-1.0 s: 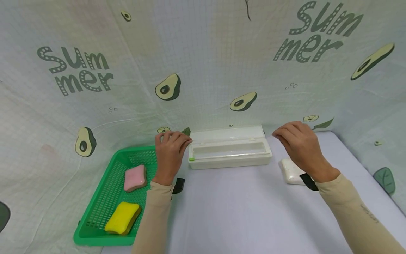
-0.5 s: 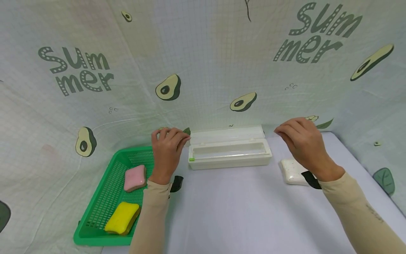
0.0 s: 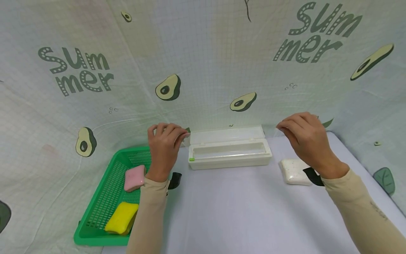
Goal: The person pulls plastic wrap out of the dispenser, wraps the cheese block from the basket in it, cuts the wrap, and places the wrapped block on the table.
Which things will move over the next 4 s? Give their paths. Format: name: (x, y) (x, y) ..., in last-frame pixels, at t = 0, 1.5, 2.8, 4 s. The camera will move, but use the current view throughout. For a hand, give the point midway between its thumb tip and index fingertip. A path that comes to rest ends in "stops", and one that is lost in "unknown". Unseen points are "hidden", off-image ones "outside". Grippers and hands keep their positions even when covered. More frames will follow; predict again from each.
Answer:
clear plastic wrap sheet: (232, 140) (232, 134) (234, 132) (237, 198)
left hand: (187, 132) (182, 121) (179, 118) (199, 234)
right hand: (284, 126) (291, 110) (303, 106) (299, 236)

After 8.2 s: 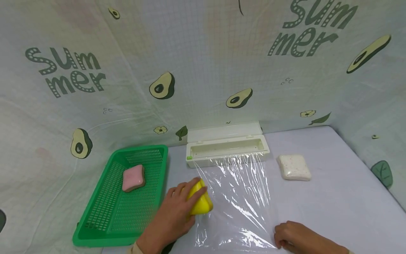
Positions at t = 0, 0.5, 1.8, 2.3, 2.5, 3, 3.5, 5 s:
clear plastic wrap sheet: (233, 206) (234, 202) (234, 202) (234, 200) (234, 198) (234, 199) (234, 197) (229, 184)
yellow cheese block: (198, 198) (230, 214) (235, 218) (235, 218) (235, 218) (235, 218) (234, 216) (227, 193)
left hand: (200, 205) (233, 220) (216, 246) (207, 244) (208, 238) (215, 231) (230, 234) (224, 190)
right hand: (284, 253) outside outside (280, 241) (278, 228) (270, 219) (245, 226) (235, 194)

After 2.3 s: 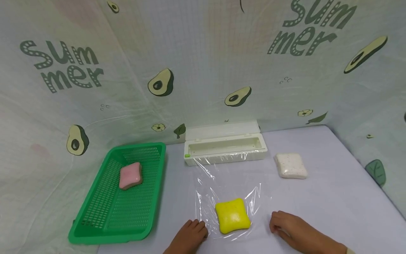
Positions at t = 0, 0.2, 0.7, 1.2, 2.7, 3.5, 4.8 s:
clear plastic wrap sheet: (232, 198) (232, 196) (232, 197) (232, 195) (226, 182) (227, 177) (223, 176)
yellow cheese block: (232, 216) (232, 216) (232, 216) (231, 214) (225, 191) (226, 181) (224, 177)
left hand: (205, 242) (205, 236) (213, 229) (228, 231) (222, 188) (224, 186) (191, 156)
right hand: (277, 238) (275, 225) (268, 216) (243, 223) (233, 192) (230, 184) (229, 181)

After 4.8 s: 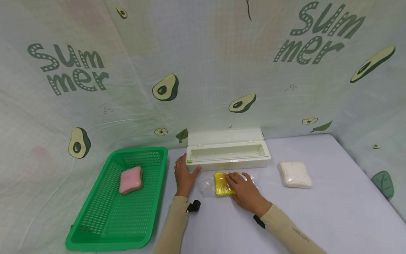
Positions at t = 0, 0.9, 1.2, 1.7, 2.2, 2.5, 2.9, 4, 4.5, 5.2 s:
green slide cutter: (189, 161) (189, 161) (189, 161) (189, 161) (192, 160) (196, 159) (204, 160) (226, 159) (229, 158) (254, 155)
right hand: (231, 189) (199, 169) (193, 163) (190, 161) (194, 161) (197, 160) (206, 161) (230, 161) (233, 159) (260, 157)

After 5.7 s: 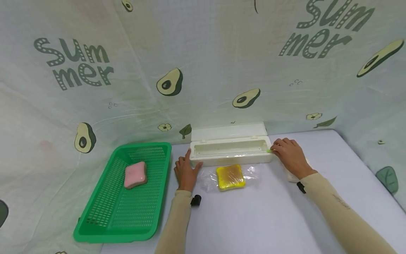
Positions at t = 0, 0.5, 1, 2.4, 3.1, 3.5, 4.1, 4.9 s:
clear plastic wrap sheet: (230, 177) (230, 177) (230, 177) (231, 179) (232, 180) (231, 184) (234, 192) (232, 188)
yellow cheese block: (230, 177) (230, 177) (230, 177) (231, 179) (231, 180) (230, 184) (234, 188) (233, 188)
left hand: (196, 157) (196, 158) (203, 164) (201, 180) (230, 186) (228, 187) (232, 190) (232, 209)
right hand: (275, 153) (265, 156) (257, 157) (262, 180) (235, 187) (235, 193) (251, 202) (243, 209)

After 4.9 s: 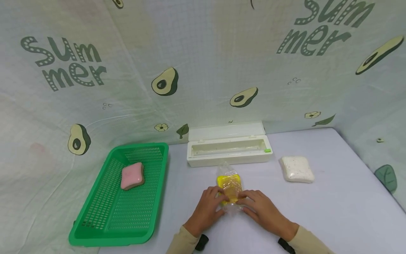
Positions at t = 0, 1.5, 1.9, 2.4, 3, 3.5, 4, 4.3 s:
clear plastic wrap sheet: (230, 189) (229, 184) (229, 185) (230, 188) (232, 193) (231, 192) (232, 195) (233, 197)
yellow cheese block: (230, 190) (229, 188) (230, 189) (231, 192) (233, 195) stops
left hand: (230, 209) (231, 204) (229, 205) (234, 203) (226, 189) (222, 182) (228, 189) (229, 194)
right hand: (241, 210) (236, 207) (237, 203) (235, 206) (235, 189) (234, 178) (237, 183) (239, 188)

